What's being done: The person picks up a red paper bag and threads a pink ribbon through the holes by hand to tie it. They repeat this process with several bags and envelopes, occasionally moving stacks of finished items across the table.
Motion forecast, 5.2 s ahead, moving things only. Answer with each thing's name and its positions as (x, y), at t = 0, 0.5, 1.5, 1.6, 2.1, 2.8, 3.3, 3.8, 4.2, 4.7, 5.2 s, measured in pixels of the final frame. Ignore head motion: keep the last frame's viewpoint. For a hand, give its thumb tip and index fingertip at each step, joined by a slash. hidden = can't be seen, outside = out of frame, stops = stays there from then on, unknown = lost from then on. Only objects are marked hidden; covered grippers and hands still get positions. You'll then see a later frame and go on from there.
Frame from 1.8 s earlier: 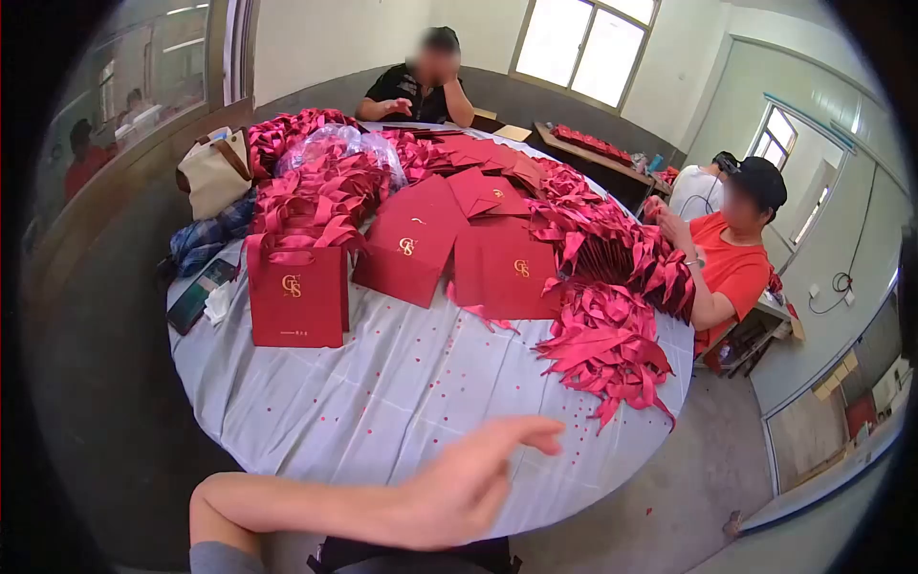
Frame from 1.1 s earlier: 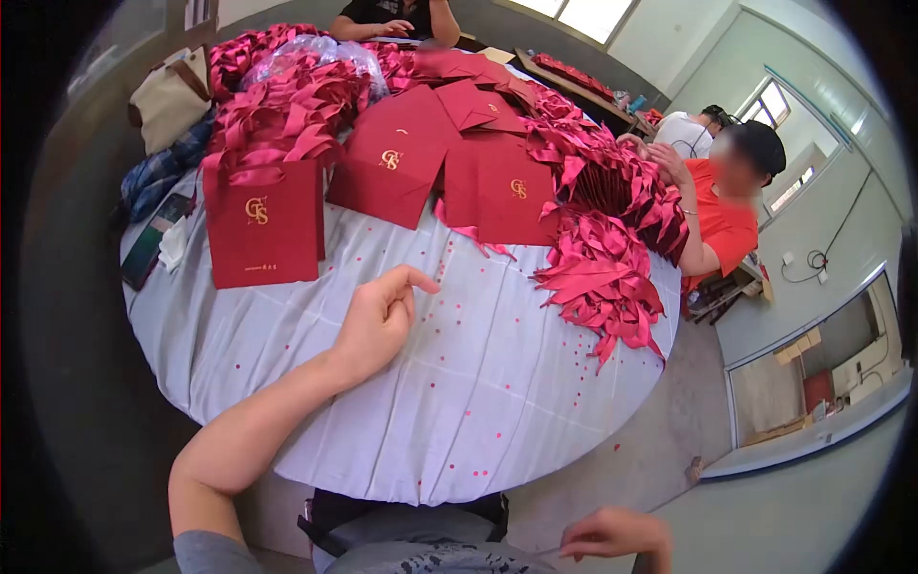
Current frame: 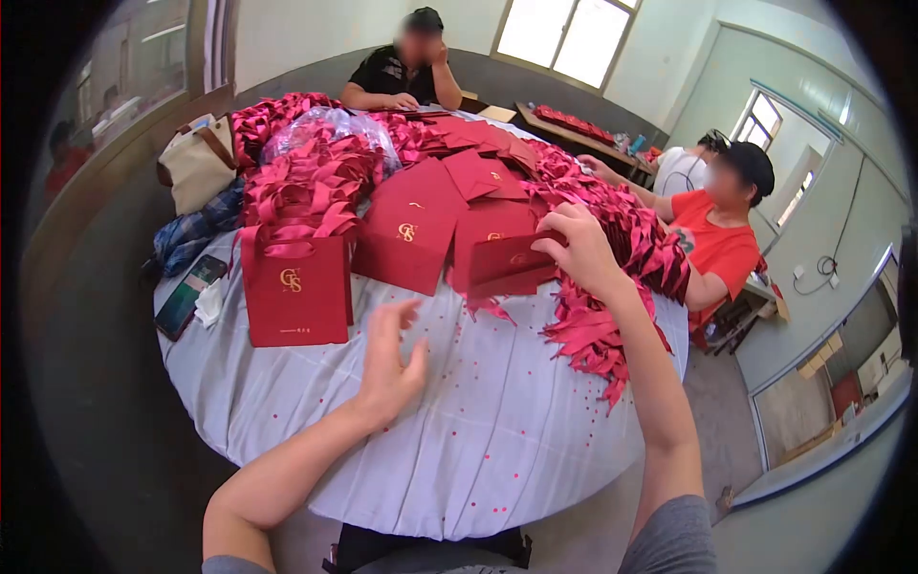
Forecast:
red paper bag with gold logo: (512, 263) (494, 361) (489, 351) (478, 336) (465, 362) (470, 358) (467, 366) (472, 372) stops
pink satin ribbon: hidden hidden hidden hidden (569, 331) (509, 376) (498, 357) (499, 354) (506, 358) (501, 361) (495, 362)
left hand: (417, 345)/(417, 305) (440, 352)/(471, 325) (444, 340)/(449, 321) (435, 332)/(438, 310) (430, 334)/(432, 318) (421, 320)/(435, 312) (427, 325)/(442, 320) (433, 331)/(447, 327) (433, 331)/(448, 333) (432, 336)/(450, 334) (447, 357)/(455, 336)
right hand: (539, 248)/(545, 230) (521, 351)/(523, 312) (583, 312)/(585, 290) (594, 305)/(593, 294) (564, 324)/(565, 317) (484, 325)/(485, 321) (465, 344)/(471, 345) (468, 341)/(478, 347) (472, 343)/(484, 350) (467, 348)/(478, 354) (469, 355)/(483, 357)

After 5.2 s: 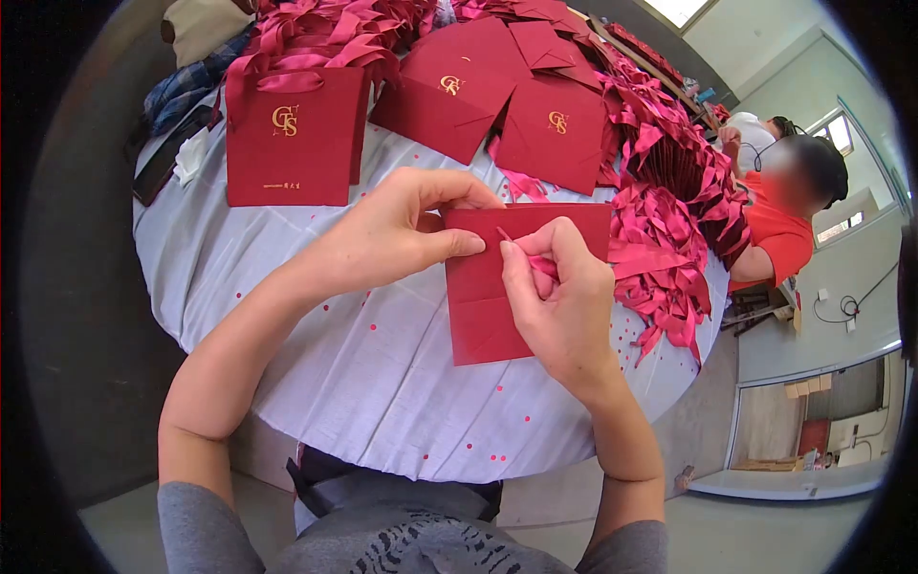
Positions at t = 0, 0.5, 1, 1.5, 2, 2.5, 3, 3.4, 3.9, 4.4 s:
red paper bag with gold logo: (514, 281) (529, 267) (528, 268) (521, 275) (525, 280) (547, 250) (572, 231) (566, 240) (544, 274) (549, 283)
pink satin ribbon: (544, 270) (543, 286) (554, 285) (549, 284) (545, 284) (561, 305) (524, 369) (522, 359) (538, 344) (528, 341)
left hand: (478, 247)/(496, 220) (485, 244)/(502, 215) (486, 238)/(494, 212) (488, 235)/(495, 216) (488, 232)/(499, 223) (496, 257)/(519, 235) (498, 266)/(543, 233) (498, 257)/(538, 229) (499, 267)/(524, 228) (491, 254)/(525, 233)
right hand: (509, 251)/(530, 259) (512, 259)/(538, 270) (517, 256)/(545, 265) (514, 255)/(540, 264) (512, 259)/(537, 266) (521, 272)/(547, 282) (522, 259)/(524, 270) (523, 257)/(543, 258) (555, 236)/(559, 233) (539, 224)/(531, 229)

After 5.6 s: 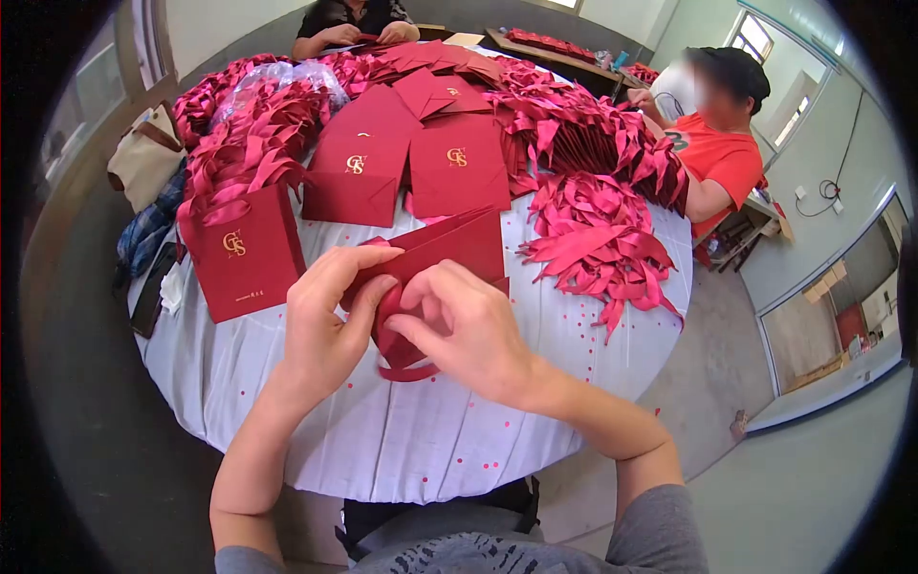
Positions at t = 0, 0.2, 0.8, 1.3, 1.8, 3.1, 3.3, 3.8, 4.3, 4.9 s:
red paper bag with gold logo: (438, 280) (440, 270) (406, 277) (410, 275) (415, 282) (403, 294) (406, 292) (416, 295) (426, 296) (426, 288)
pink satin ribbon: (392, 344) (398, 330) (442, 279) (508, 227) (470, 303) (428, 321) (435, 322) (442, 331) (437, 334) (469, 347)
left hand: (384, 280)/(393, 252) (378, 277)/(392, 251) (355, 252)/(352, 242) (393, 241)/(407, 222) (414, 234)/(418, 222) (408, 242)/(418, 237) (415, 253)/(423, 240) (423, 258)/(426, 245) (425, 268)/(434, 246) (440, 275)/(454, 250)
right hand: (400, 317)/(419, 307) (408, 315)/(422, 309) (511, 300)/(513, 303) (596, 210)/(594, 202) (588, 237)/(563, 243) (448, 260)/(449, 271) (447, 260)/(455, 271) (451, 263)/(461, 275) (457, 267)/(475, 286) (468, 267)/(483, 287)

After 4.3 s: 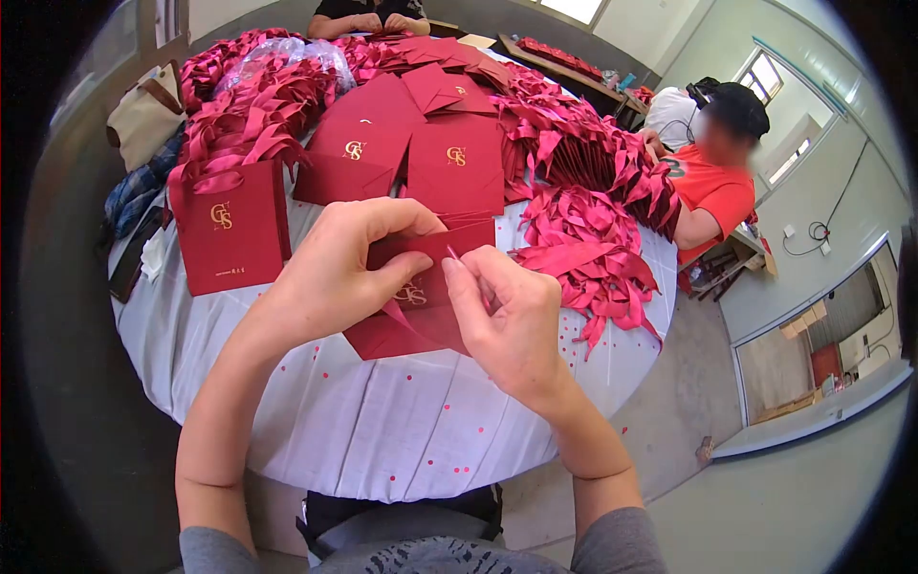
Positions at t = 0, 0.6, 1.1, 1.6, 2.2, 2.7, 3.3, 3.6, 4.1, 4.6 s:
red paper bag with gold logo: (416, 291) (417, 284) (418, 286) (427, 283) (414, 284) (408, 287) (420, 295) (435, 303) (446, 297) (447, 303)
pink satin ribbon: (423, 331) (454, 348) (451, 344) (456, 358) (454, 344) (452, 337) (465, 334) (470, 334) (469, 290) (479, 256)
left hand: (418, 263)/(429, 241) (432, 271)/(450, 247) (417, 267)/(437, 243) (425, 274)/(450, 250) (421, 272)/(450, 238) (431, 279)/(445, 235) (440, 288)/(448, 251) (444, 295)/(452, 267) (439, 296)/(452, 275) (442, 289)/(449, 267)
right hand: (451, 266)/(467, 287) (462, 266)/(474, 289) (455, 273)/(467, 291) (458, 271)/(462, 289) (457, 279)/(461, 284) (478, 251)/(494, 244) (476, 261)/(492, 262) (468, 266)/(482, 273) (482, 169)/(474, 187) (506, 223)/(464, 214)

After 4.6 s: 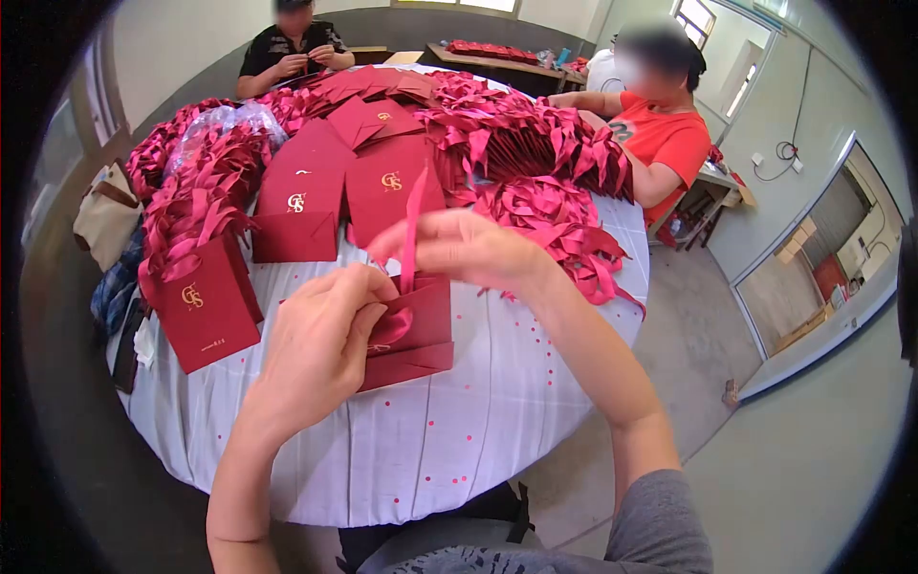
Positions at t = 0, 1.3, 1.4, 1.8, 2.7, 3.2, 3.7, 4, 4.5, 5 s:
red paper bag with gold logo: (384, 331) (395, 337) (394, 339) (397, 339) (384, 337) (386, 369) (386, 374) (397, 360) (313, 374) (380, 327)
pink satin ribbon: (406, 280) (413, 258) (414, 262) (421, 268) (379, 311) (376, 306) (372, 314) (364, 301) (361, 289) (357, 274)
left hand: (378, 319)/(376, 299) (384, 312)/(384, 306) (379, 316)/(382, 306) (365, 329)/(381, 306) (317, 274)/(296, 303) (328, 256)/(320, 263) (324, 273)/(312, 273) (327, 270)/(321, 271) (335, 290)/(357, 291) (340, 290)/(356, 266)
right hand: (421, 242)/(385, 244) (395, 244)/(394, 269) (396, 242)/(398, 267) (410, 227)/(407, 258) (408, 241)/(398, 257) (398, 262)/(393, 265) (390, 270)/(401, 280) (413, 231)/(376, 259) (364, 316)/(373, 314) (388, 296)/(393, 272)

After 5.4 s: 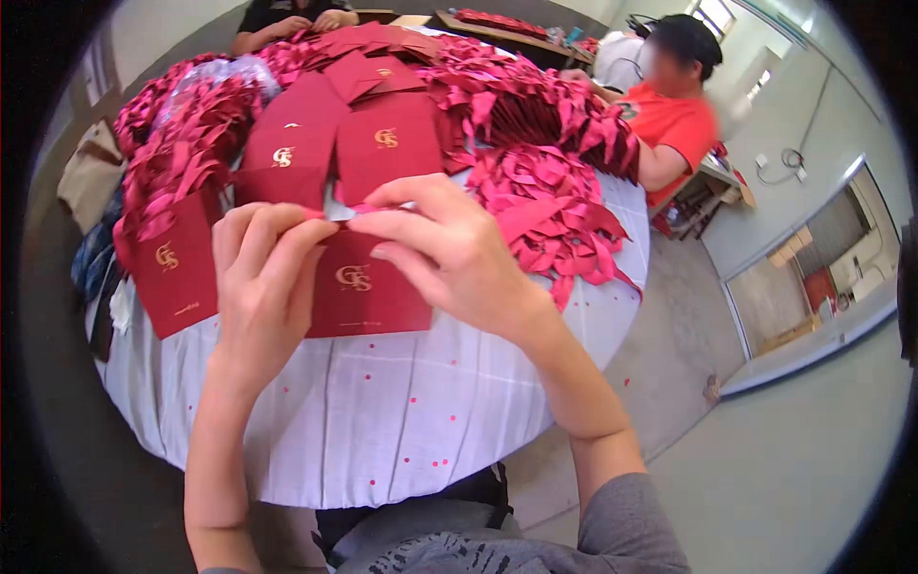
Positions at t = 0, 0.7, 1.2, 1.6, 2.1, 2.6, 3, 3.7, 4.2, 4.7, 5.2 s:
red paper bag with gold logo: (356, 281) (336, 254) (317, 247) (325, 271) (330, 295) (333, 295) (337, 294) (343, 296) stops
pink satin ribbon: (337, 215) (356, 177) (331, 169) (348, 191) (356, 199) (366, 206) (374, 213) (369, 214) (365, 215) (368, 216) hidden
pink satin ribbon: hidden hidden (484, 233) (366, 263) (369, 260) (376, 263) (379, 268) (384, 265) (389, 257) (378, 258) (389, 274)
left hand: (308, 245)/(323, 225) (274, 241)/(266, 229) (267, 223)/(262, 209) (279, 232)/(282, 219) (296, 241)/(308, 235) (303, 262)/(308, 238) (308, 270)/(306, 241) (306, 263)/(313, 242) (307, 266)/(321, 249) (306, 264)/(322, 244) (306, 271)/(319, 238)
right hand: (386, 248)/(369, 221) (471, 206)/(462, 197) (478, 239)/(477, 227) (351, 210)/(346, 196) (330, 251)/(340, 252) (334, 259)/(351, 258) (336, 266)/(356, 268) (355, 244)/(357, 245) (359, 251)/(365, 252) (348, 259)/(358, 261) (339, 268)/(360, 273)

